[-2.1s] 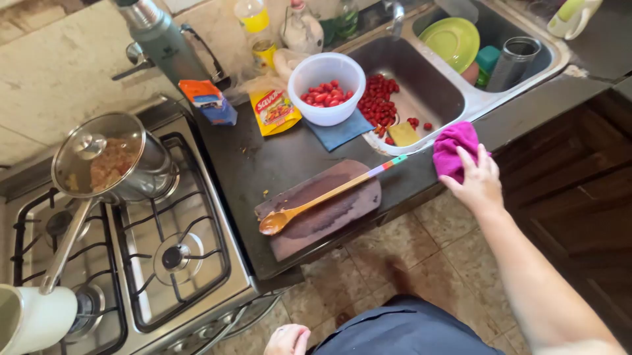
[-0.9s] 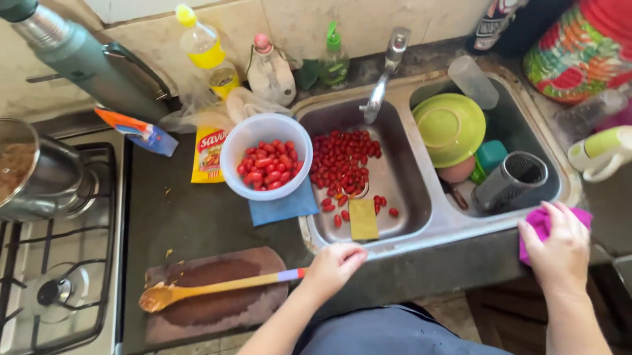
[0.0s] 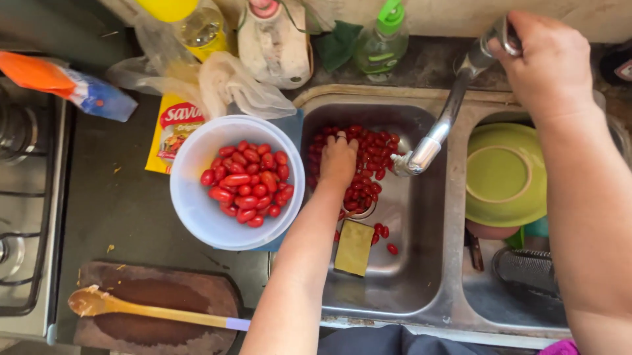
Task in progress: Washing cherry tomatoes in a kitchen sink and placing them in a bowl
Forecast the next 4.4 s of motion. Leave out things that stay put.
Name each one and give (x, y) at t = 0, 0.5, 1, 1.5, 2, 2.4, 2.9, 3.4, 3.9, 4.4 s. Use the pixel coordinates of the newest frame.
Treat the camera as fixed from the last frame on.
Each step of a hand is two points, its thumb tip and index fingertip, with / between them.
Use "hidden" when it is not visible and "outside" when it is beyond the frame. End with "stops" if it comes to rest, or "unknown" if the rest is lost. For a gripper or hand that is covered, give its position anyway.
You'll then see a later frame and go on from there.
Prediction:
handful of cherry tomatoes: hidden (381, 185) (373, 176) (368, 180) (371, 175) (372, 167) (368, 175) (380, 178) (382, 174) (372, 188)
left hand: (346, 150)/(350, 146) (387, 161)/(390, 173) (373, 152)/(379, 165) (350, 148)/(350, 165) (363, 151)/(373, 157) (365, 148)/(374, 154) (363, 153)/(372, 159) (363, 154)/(374, 163) (364, 156)/(371, 160) (373, 157)/(375, 169)
right hand: (493, 45)/(518, 43) (405, 140)/(406, 136) (366, 179)/(368, 167) (372, 176)/(369, 162) (372, 158)/(366, 164) (379, 156)/(374, 158) (356, 176)/(354, 164) (379, 149)/(381, 158) (387, 149)/(381, 147) (380, 149)/(382, 145)

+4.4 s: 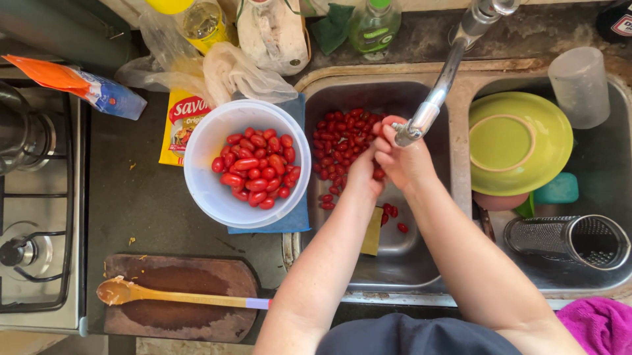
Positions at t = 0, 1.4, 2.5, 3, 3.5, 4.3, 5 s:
handful of cherry tomatoes: hidden hidden (399, 157) (387, 162) (377, 166) (385, 167) (360, 176)
left hand: (378, 139)/(381, 150) (411, 211)/(395, 209) (405, 138)/(409, 135) (379, 138)/(389, 140) (376, 140)/(384, 151) (387, 135)/(392, 149) (351, 144)/(358, 159)
right hand: (384, 125)/(386, 121) (391, 168)/(387, 161) (397, 144)/(393, 138) (383, 137)/(379, 133) (373, 149)/(374, 142) (399, 138)/(389, 143) (363, 156)/(355, 151)

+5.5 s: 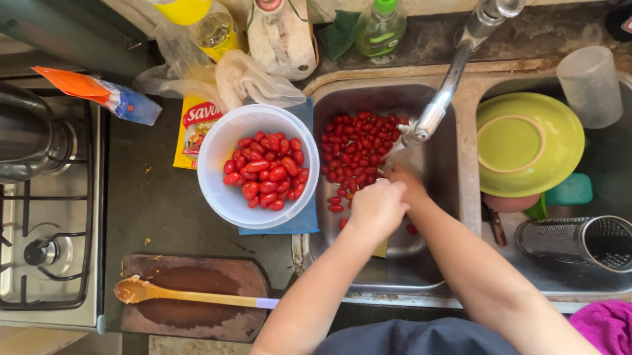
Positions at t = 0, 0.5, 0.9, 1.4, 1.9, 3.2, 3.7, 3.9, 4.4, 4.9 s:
handful of cherry tomatoes: (321, 165) (261, 154) hidden hidden hidden hidden hidden hidden hidden hidden
handful of cherry tomatoes: hidden hidden (387, 153) (379, 166) (379, 164) hidden hidden hidden hidden hidden
left hand: (405, 207)/(397, 198) (292, 162)/(278, 149) (375, 147)/(374, 133) (366, 135)/(389, 140) (357, 137)/(381, 152) (377, 212)/(377, 214) (277, 160)/(263, 143) (333, 163)/(332, 151) (355, 123)/(380, 122) (401, 133)/(409, 133)
right hand: (380, 169)/(388, 174) (375, 194)/(374, 183) (404, 153)/(389, 144) (374, 140)/(374, 150) (378, 132)/(372, 144) (399, 216)/(396, 209) (406, 257)/(411, 254) (388, 215)/(393, 216) (372, 145)/(363, 136) (395, 124)/(396, 112)

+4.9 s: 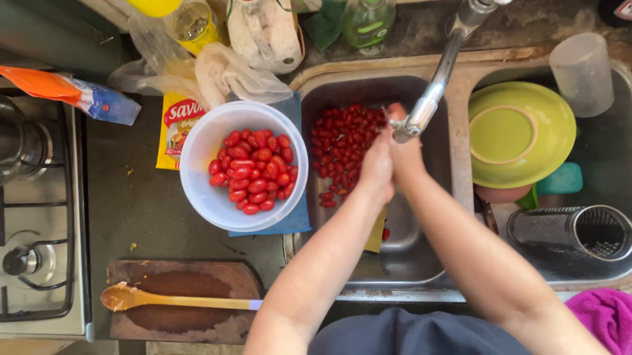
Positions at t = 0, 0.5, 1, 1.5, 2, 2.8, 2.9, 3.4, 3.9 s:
handful of cherry tomatoes: hidden hidden hidden (368, 170) (328, 169) (250, 167) (249, 162) hidden hidden
handful of cherry tomatoes: hidden hidden hidden hidden hidden (381, 151) (377, 145) (377, 139) (369, 149)
left hand: (391, 126)/(400, 126) (381, 132)/(394, 134) (374, 129)/(385, 141) (374, 142)/(376, 154) (361, 241)/(360, 243) (268, 177)/(262, 166) (273, 173)/(262, 159) (362, 139)/(365, 136) (354, 130)/(375, 141)
right hand: (385, 117)/(387, 105) (364, 135)/(363, 121) (376, 134)/(372, 126) (371, 139)/(367, 140) (368, 139)/(382, 124) (380, 130)/(380, 134) (384, 130)/(377, 133) (376, 121)/(371, 129) (372, 127)/(369, 123)

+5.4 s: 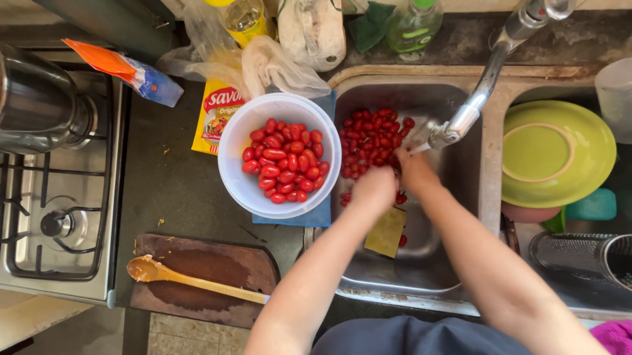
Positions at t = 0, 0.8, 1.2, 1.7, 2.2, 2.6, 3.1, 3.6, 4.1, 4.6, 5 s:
handful of cherry tomatoes: hidden (421, 159) (416, 171) (432, 169) (426, 155) (427, 154) (429, 152) (361, 198) hidden hidden hidden
single red cherry tomato: hidden hidden (409, 154) (399, 154) (397, 167) (371, 233) (289, 239) stops
left hand: (395, 182)/(390, 184) (332, 148)/(336, 144) (400, 149)/(405, 137) (395, 153)/(398, 151) (394, 168)/(399, 165) (377, 239)/(373, 230) (290, 246)/(281, 225) (353, 173)/(373, 178) (389, 216)/(388, 211) (338, 174)/(334, 159) (388, 178)/(386, 168)
right hand: (400, 172)/(398, 157) (424, 134)/(413, 151) (407, 151)/(399, 149) (431, 151)/(421, 148) (418, 129)/(422, 148) (425, 128)/(416, 136) (431, 125)/(422, 143) (367, 191)/(355, 185) (403, 248)/(400, 242) (404, 191)/(406, 194) (383, 179)/(389, 167)

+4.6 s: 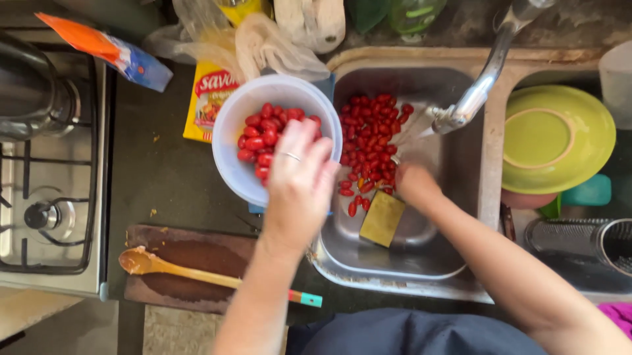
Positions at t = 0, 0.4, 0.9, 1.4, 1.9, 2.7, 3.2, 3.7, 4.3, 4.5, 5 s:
handful of cherry tomatoes: hidden hidden (392, 159) (419, 155) (415, 154) (403, 166) (403, 169) (376, 165) (373, 165) (405, 189) (309, 154)
left hand: (333, 158)/(330, 142) (382, 163)/(380, 153) (383, 137)/(394, 140) (398, 164)/(406, 170) (402, 167)/(408, 175) (406, 149)/(409, 159) (406, 150)/(409, 166) (371, 146)/(385, 154) (369, 148)/(375, 157) (415, 196)/(400, 189) (323, 167)/(305, 147)
right hand: (398, 177)/(400, 180) (377, 165)/(383, 153) (391, 134)/(388, 153) (417, 125)/(411, 147) (416, 129)/(404, 133) (400, 163)/(396, 140) (399, 173)/(397, 152) (413, 112)/(406, 122) (394, 150)/(391, 142) (377, 182)/(378, 161) (381, 185)/(381, 175)

